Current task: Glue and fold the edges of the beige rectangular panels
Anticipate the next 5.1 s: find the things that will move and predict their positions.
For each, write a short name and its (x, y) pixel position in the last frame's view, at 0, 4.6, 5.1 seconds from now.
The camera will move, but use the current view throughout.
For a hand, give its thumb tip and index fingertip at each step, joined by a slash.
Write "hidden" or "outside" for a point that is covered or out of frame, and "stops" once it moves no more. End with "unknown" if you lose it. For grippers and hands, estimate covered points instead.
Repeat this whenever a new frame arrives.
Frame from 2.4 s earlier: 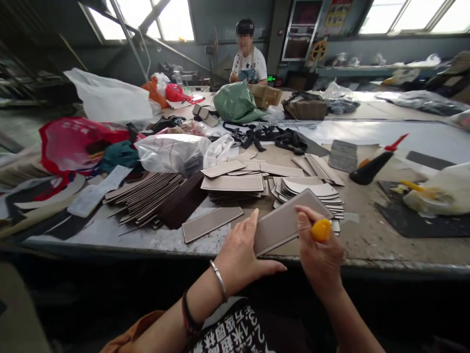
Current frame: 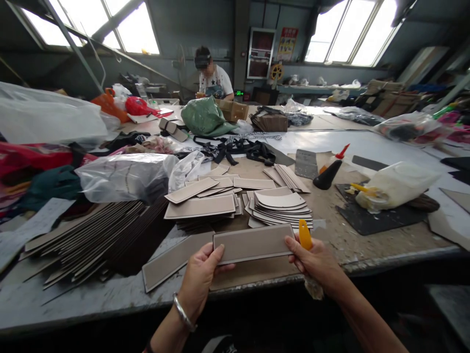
beige bordered panel: (254, 244) (201, 206) (201, 206)
plain pale backing panel: (280, 198) (290, 197) (287, 206)
left hand: (228, 245)/(228, 246) (275, 217)/(274, 192) (266, 233)/(267, 197)

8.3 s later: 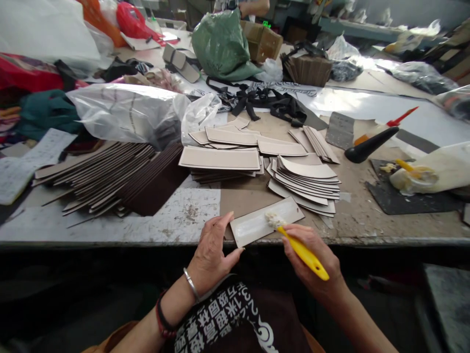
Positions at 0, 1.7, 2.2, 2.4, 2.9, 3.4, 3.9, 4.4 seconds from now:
yellow-handled glue brush: (297, 247) hidden hidden hidden (333, 205) (294, 228) (292, 232) (293, 235)
plain pale backing panel: (266, 222) hidden hidden hidden (270, 231) (257, 242) (256, 241) hidden
beige bordered panel: hidden hidden hidden hidden (287, 198) (262, 226) stops

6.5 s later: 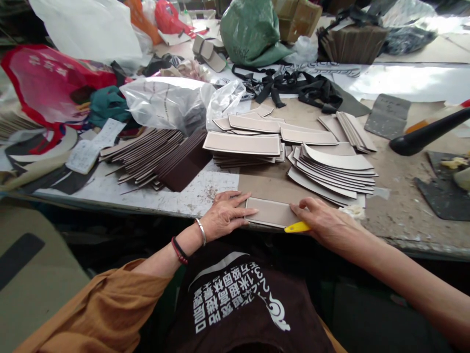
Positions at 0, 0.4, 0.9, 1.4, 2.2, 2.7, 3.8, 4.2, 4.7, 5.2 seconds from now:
yellow-handled glue brush: (303, 227) (304, 227) (304, 228) (321, 219) (337, 235) (336, 235) (346, 239) (340, 231) (330, 235) (324, 231)
beige bordered panel: (276, 214) (276, 213) (278, 215) (282, 216) (282, 217) (282, 217) (286, 215) (277, 207) (271, 205) (265, 207)
right hand: (307, 220)/(292, 210) (308, 218)/(293, 209) (307, 221)/(293, 209) (315, 224)/(307, 201) (324, 233)/(318, 213) (324, 234)/(322, 212) (317, 218)/(331, 233) (313, 211)/(322, 232) (303, 214)/(317, 238) (301, 213)/(314, 233)

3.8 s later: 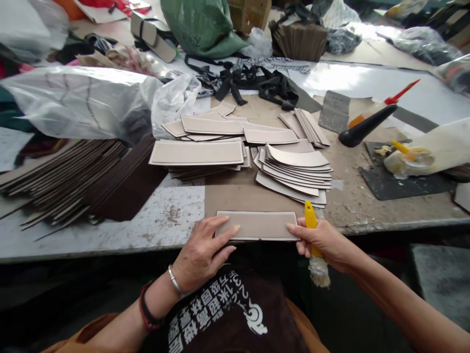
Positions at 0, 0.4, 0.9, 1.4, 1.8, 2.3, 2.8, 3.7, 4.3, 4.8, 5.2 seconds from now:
yellow-handled glue brush: (314, 243) (308, 241) (298, 251) (293, 245) (300, 248) (311, 246) (330, 218) (345, 152) (358, 182) (341, 205) (336, 226)
beige bordered panel: (257, 226) (247, 219) (240, 220) (235, 222) (238, 228) (252, 228) (260, 208) (283, 139) stops
plain pale backing panel: (296, 157) (296, 157) (296, 157) (296, 157) (296, 157) (296, 157) (296, 157) (305, 160) (307, 185) (267, 226) (265, 229)
left hand: (228, 246)/(237, 230) (274, 262)/(273, 234) (200, 210)/(203, 200) (195, 212)/(198, 203) (208, 223)/(209, 216) (216, 226)/(220, 220) (232, 200)/(234, 197) (283, 174)/(284, 152) (269, 203)/(276, 179) (235, 237)/(233, 216) (240, 248)/(232, 214)
right hand: (286, 226)/(301, 237) (281, 225)/(292, 242) (271, 233)/(287, 252) (269, 230)/(284, 246) (275, 227)/(287, 241) (287, 225)/(296, 241) (302, 195)/(309, 212) (331, 159)/(333, 164) (340, 182)/(344, 193) (323, 203)/(324, 213) (318, 213)/(301, 216)

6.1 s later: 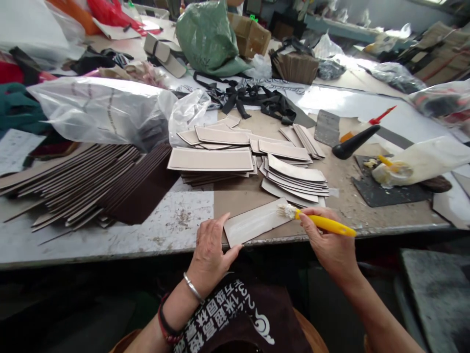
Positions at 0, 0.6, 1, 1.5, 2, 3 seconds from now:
yellow-handled glue brush: (317, 220) (287, 247) (256, 272) (301, 230) (272, 241) (310, 217)
right hand: (303, 216)/(303, 215) (281, 238)/(271, 231) (246, 263)/(238, 259) (290, 232)/(284, 224) (263, 240)/(260, 236) (296, 221)/(292, 216)

